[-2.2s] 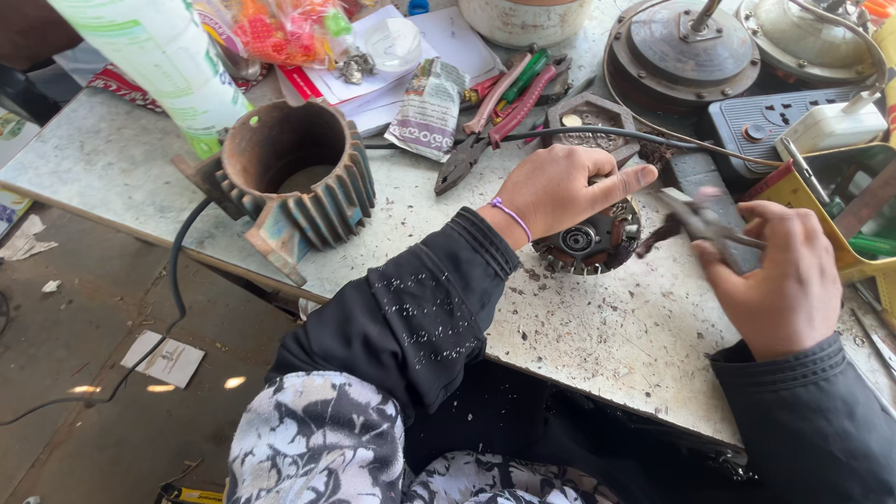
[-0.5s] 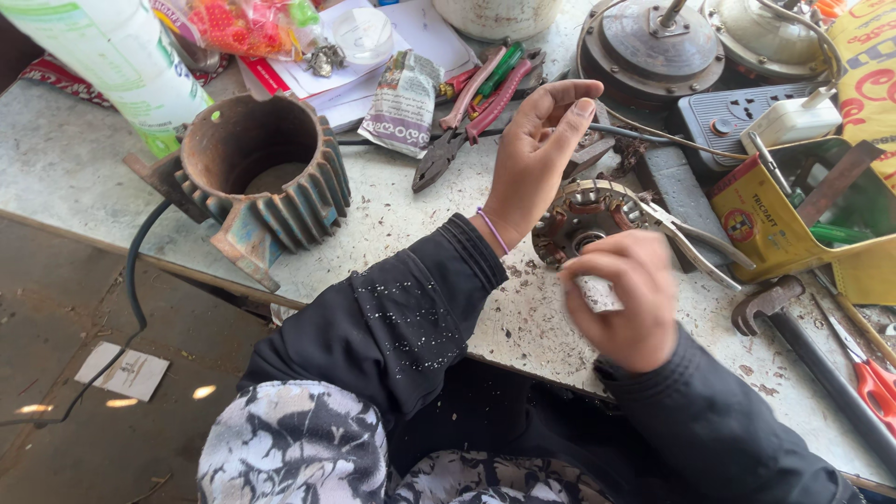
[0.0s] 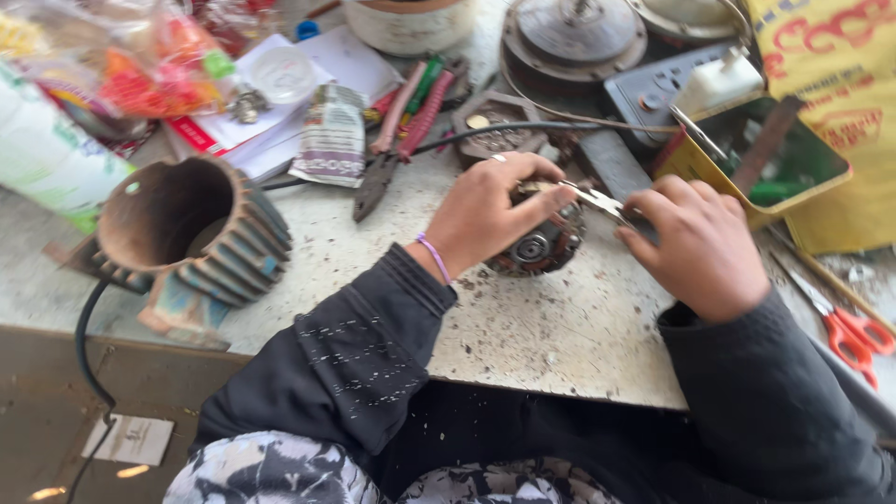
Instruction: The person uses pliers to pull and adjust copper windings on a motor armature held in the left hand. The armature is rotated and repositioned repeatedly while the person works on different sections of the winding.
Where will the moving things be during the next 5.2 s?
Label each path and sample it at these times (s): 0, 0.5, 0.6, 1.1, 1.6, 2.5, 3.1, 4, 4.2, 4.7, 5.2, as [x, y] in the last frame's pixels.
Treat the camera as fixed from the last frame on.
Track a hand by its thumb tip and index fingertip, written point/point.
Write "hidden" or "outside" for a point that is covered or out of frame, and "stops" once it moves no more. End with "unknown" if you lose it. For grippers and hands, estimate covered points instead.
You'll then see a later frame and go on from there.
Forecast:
round motor armature with copper windings and shaft: [536, 232] [535, 231] [531, 231] [536, 232] [536, 232] [559, 233] [552, 245] [518, 229] [518, 230] [526, 229] [536, 229]
silver long-nose pliers: [609, 206] [609, 181] [622, 167] [590, 184] [592, 174] [586, 199] [554, 219] [685, 116] [678, 118] [656, 131] [655, 134]
left hand: [573, 197]/[554, 181] [529, 171]/[529, 169] [522, 159]/[531, 160] [535, 191]/[544, 188] [546, 216]/[555, 178] [566, 222]/[575, 159] [558, 228]/[570, 204] [504, 211]/[500, 186] [493, 237]/[488, 213] [522, 212]/[504, 193] [541, 223]/[537, 172]
right hand: [621, 234]/[629, 212] [614, 204]/[636, 199] [626, 197]/[647, 190] [587, 208]/[606, 197] [597, 200]/[611, 197] [592, 223]/[607, 207] [565, 263]/[564, 247] [692, 181]/[651, 175] [689, 182]/[648, 172] [671, 190]/[635, 180] [672, 188]/[633, 181]

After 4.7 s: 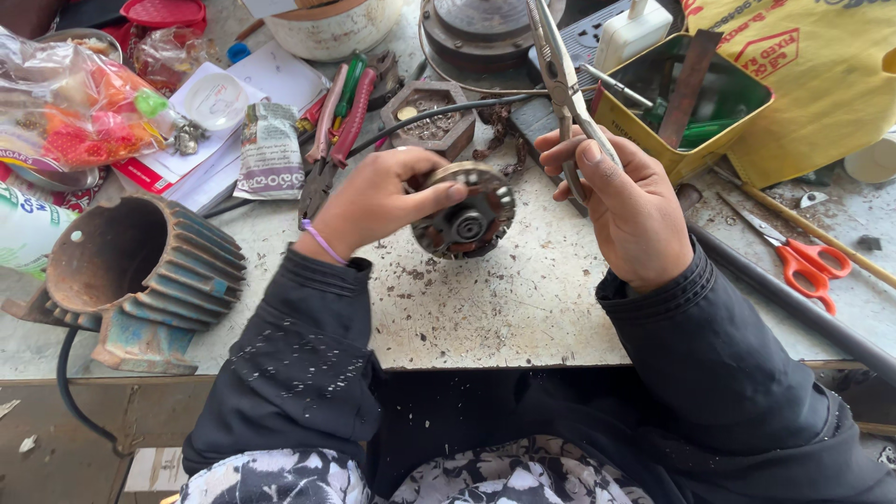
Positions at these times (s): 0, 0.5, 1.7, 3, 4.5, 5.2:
round motor armature with copper windings and shaft: [463, 211] [468, 210] [409, 232] [414, 237] [421, 238] [423, 238]
silver long-nose pliers: [566, 92] [566, 96] [548, 111] [527, 247] [529, 250] [537, 246]
left hand: [462, 196]/[448, 179] [478, 203]/[472, 153] [453, 177]/[431, 187] [465, 187]/[449, 178] [482, 186]/[436, 199] [485, 192]/[438, 195]
right hand: [592, 149]/[560, 145] [592, 146]/[559, 146] [580, 157]/[549, 162] [563, 279]/[592, 278] [555, 282]/[597, 290] [563, 271]/[584, 283]

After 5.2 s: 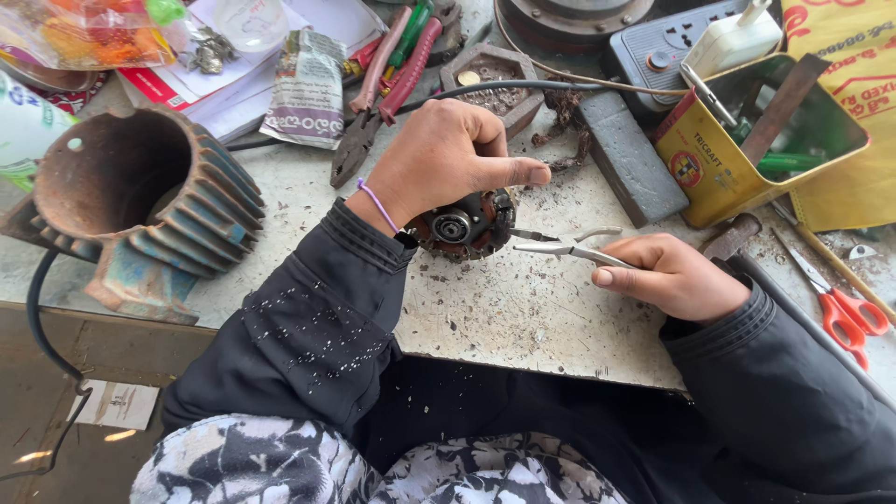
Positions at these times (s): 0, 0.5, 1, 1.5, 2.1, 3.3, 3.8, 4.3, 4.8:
round motor armature with copper windings and shaft: [463, 218] [473, 216] [463, 223] [464, 223] [464, 224] [468, 216] [473, 214] [497, 211] [509, 216]
silver long-nose pliers: [568, 246] [582, 255] [579, 260] [551, 286] [569, 270] [546, 311] [552, 290] [547, 297] [544, 290]
left hand: [544, 182]/[486, 175] [554, 171]/[501, 169] [551, 179]/[491, 180] [528, 194]/[478, 196] [534, 192]/[489, 191] [491, 145]/[459, 199] [484, 143]/[457, 194] [541, 227]/[478, 231] [579, 250]/[511, 221]
right hand: [594, 278]/[609, 293] [591, 290]/[623, 292] [609, 283]/[596, 296] [578, 313]/[586, 301] [593, 307]/[611, 295] [576, 328]/[551, 324] [580, 316]/[544, 312] [568, 328]/[529, 320] [558, 329]/[563, 342]

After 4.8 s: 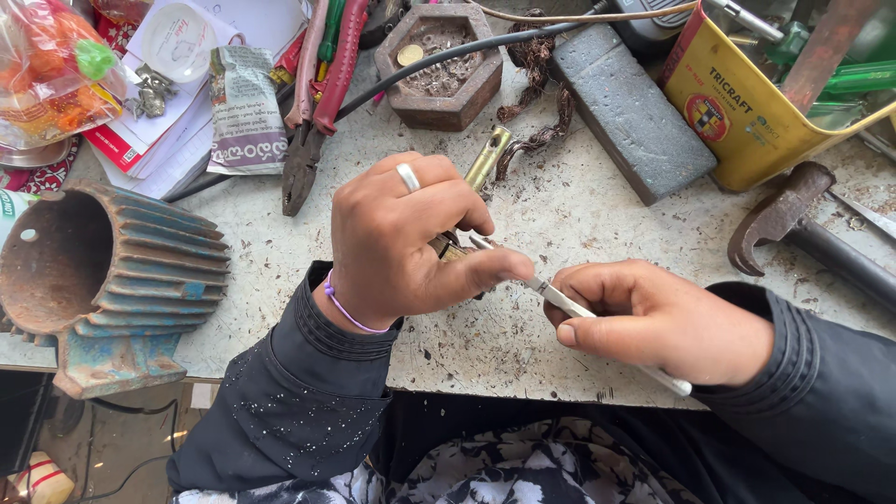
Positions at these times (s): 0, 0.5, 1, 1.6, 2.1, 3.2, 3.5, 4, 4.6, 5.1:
round motor armature with copper windings and shaft: [451, 238] [447, 244] [429, 238] [448, 250] [456, 259] [447, 259] [433, 249] [434, 249] [451, 258] [462, 210]
silver long-nose pliers: [543, 288] [548, 259] [559, 285] [555, 294] [534, 308] [542, 285] [551, 290] [550, 316] [561, 320] [575, 262]
left hand: [535, 275]/[464, 236] [487, 197]/[448, 205] [422, 161]/[414, 205] [473, 194]/[433, 217] [506, 267]/[446, 263] [457, 205]/[438, 217] [385, 173]/[400, 210] [391, 166]/[404, 206] [451, 223]/[426, 222] [524, 273]/[472, 192]
right hand: [561, 335]/[571, 348] [559, 306]/[540, 295] [591, 321]/[545, 303] [582, 337]/[544, 313] [557, 357]/[522, 351] [564, 331]/[521, 314] [578, 330]/[532, 306] [575, 355]/[535, 340] [585, 352]/[555, 361] [595, 288]/[568, 300]

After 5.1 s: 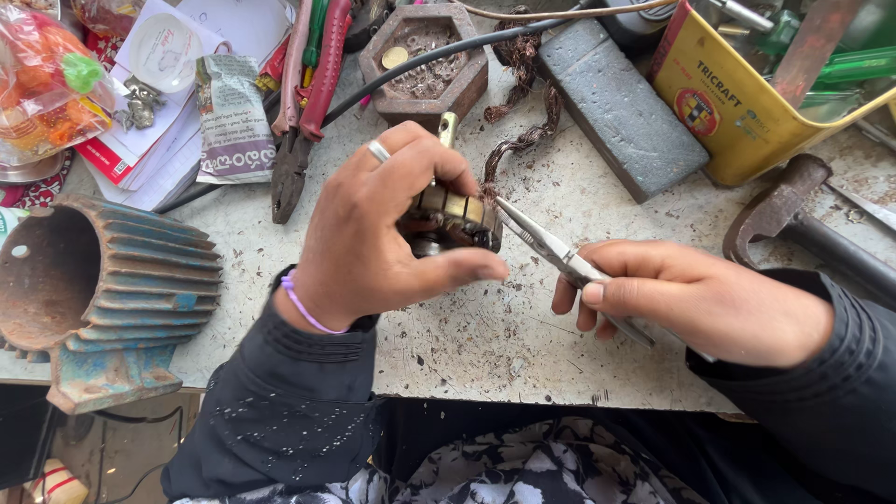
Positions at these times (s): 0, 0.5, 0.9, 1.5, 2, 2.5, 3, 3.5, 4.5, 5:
round motor armature with copper windings and shaft: [448, 214] [448, 217] [453, 231] [470, 255] [448, 236] [438, 269] [431, 289] [430, 248] [413, 245] [390, 238]
silver long-nose pliers: [570, 262] [570, 263] [563, 268] [561, 267] [549, 271] [540, 280] [541, 299] [560, 264] [545, 269] [544, 309]
left hand: [512, 277]/[458, 195] [496, 271]/[447, 191] [496, 280]/[452, 217] [511, 302]/[489, 246] [485, 248]/[455, 164] [404, 230]/[423, 229] [408, 207]/[443, 253] [361, 122]/[424, 205] [322, 154]/[408, 201] [235, 232]/[363, 209]
right hand: [590, 288]/[563, 300] [599, 291]/[571, 301] [595, 298]/[558, 306] [575, 303]/[555, 312] [559, 313]/[587, 299] [556, 309]/[563, 294] [593, 303]/[596, 300] [575, 305]/[570, 293] [589, 350]/[537, 287] [585, 411]/[523, 319]

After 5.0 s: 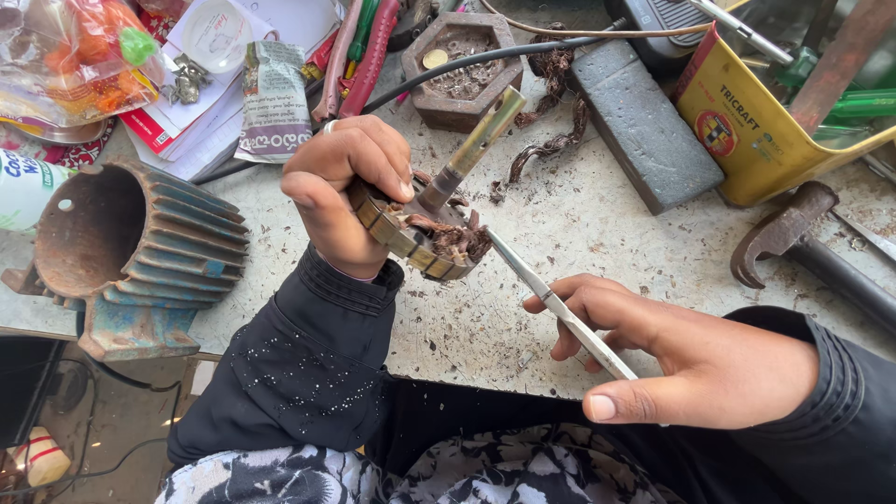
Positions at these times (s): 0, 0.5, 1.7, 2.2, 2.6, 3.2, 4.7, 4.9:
round motor armature with copper windings and shaft: [419, 224] [427, 238] [471, 264] [498, 265] [521, 214] [518, 240] [512, 194] [510, 189]
silver long-nose pliers: [556, 307] [559, 304] [572, 308] [576, 292] [604, 238] [623, 234] [647, 193] [644, 186]
left hand: [284, 199]/[393, 197] [325, 235]/[411, 212] [381, 131]/[459, 205] [491, 115]/[512, 218] [538, 274]/[538, 114] [529, 301]/[583, 178] [461, 163]/[540, 157] [461, 144]/[540, 150]
right hand: [590, 403]/[534, 317] [601, 414]/[556, 344] [583, 327]/[579, 288] [598, 313]/[589, 268] [595, 272]/[600, 245] [624, 262]/[633, 217] [656, 228]/[662, 169] [635, 244]/[666, 169]

